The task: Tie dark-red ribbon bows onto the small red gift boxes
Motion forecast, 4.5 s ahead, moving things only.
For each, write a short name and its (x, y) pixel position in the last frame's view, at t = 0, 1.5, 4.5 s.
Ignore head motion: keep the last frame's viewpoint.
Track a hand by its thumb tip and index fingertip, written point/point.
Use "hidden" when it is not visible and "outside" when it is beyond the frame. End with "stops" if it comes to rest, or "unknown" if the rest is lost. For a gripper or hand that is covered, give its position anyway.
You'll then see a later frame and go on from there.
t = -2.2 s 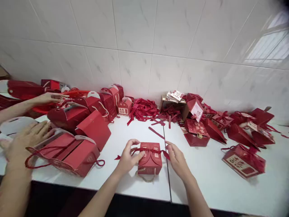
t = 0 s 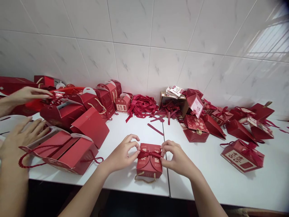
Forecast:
small red gift box with red cord handle: (76, 154) (76, 154) (126, 160)
left hand: (139, 151)/(140, 153) (137, 144)/(137, 149) (111, 168)/(103, 154)
right hand: (162, 159)/(162, 160) (168, 164)/(169, 157) unknown

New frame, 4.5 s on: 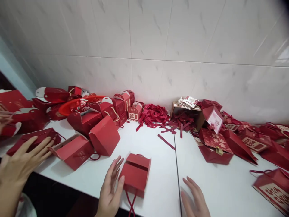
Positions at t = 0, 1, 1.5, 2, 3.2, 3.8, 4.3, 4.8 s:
small red gift box with red cord handle: (135, 174) (142, 166) (143, 165) (144, 166) (145, 168) (145, 167) (145, 167) (147, 168)
dark-red ribbon: hidden (138, 127) (166, 104) (222, 181) (196, 179) (196, 178) (196, 178) (194, 177)
left hand: (119, 180)/(114, 163) (148, 180)/(154, 175) (146, 179)/(154, 172) (149, 180)/(153, 168) (151, 181)/(150, 161) (148, 178)/(154, 161) (149, 182)/(155, 163) (148, 180)/(156, 161)

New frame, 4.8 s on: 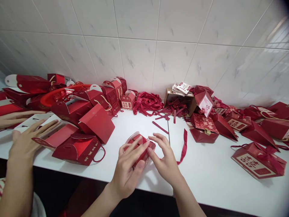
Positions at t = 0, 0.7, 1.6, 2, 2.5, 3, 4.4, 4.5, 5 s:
small red gift box with red cord handle: (140, 150) (141, 152) (138, 158) (141, 159) (149, 162) stops
dark-red ribbon: (183, 154) (164, 168) (144, 151) (144, 150) (138, 148) (149, 148) stops
left hand: (142, 160)/(149, 143) (142, 142)/(131, 131) (134, 148)/(132, 138) (138, 155)/(133, 139) (114, 153)/(115, 147) (132, 161)/(136, 155) unknown
right hand: (150, 148)/(148, 140) (213, 199)/(204, 199) (142, 146)/(145, 152) (142, 144)/(145, 151) (180, 148)/(180, 149) (169, 156)/(165, 169) (190, 140)/(189, 141) (190, 139)/(188, 140) (179, 127)/(178, 127)

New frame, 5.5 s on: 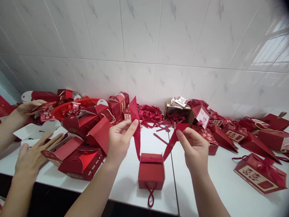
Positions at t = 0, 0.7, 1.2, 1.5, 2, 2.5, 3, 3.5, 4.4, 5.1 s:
small red gift box with red cord handle: (151, 171) (151, 171) (151, 171) (151, 171) (151, 171) (160, 171) (160, 170) (159, 170) (159, 182) (161, 182)
dark-red ribbon: (151, 159) (159, 160) (162, 127) (165, 137) (159, 143) (159, 161) (159, 161) (158, 162) (161, 172) (162, 171)
left hand: (137, 122)/(139, 124) (137, 126)/(137, 126) (156, 135)/(156, 138) (163, 141)/(163, 144) (159, 140)/(165, 146) (124, 163)/(124, 163) (131, 162)/(131, 153) (154, 166)/(147, 153) (154, 173)/(164, 175) (157, 172)/(162, 179)
right hand: (178, 133)/(178, 135) (195, 132)/(194, 135) (175, 129)/(174, 127) (167, 139)/(161, 138) (173, 142)/(162, 140) (200, 166)/(200, 170) (204, 166)/(206, 160) (167, 163)/(168, 154) (160, 175)/(159, 178) (164, 178)/(162, 178)

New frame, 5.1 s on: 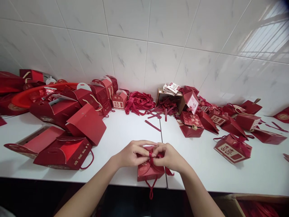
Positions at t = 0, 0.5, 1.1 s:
left hand: (147, 157)/(152, 162) (142, 152)/(144, 155) (145, 147)/(140, 154)
right hand: (154, 161)/(152, 162) (165, 156)/(167, 156) (168, 156)/(169, 153)

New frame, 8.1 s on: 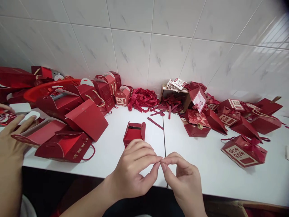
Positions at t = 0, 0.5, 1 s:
left hand: (157, 163)/(165, 163) (151, 166)/(153, 168) (148, 165)/(147, 174)
right hand: (161, 165)/(160, 167) (154, 169)/(153, 171) (152, 167)/(150, 169)

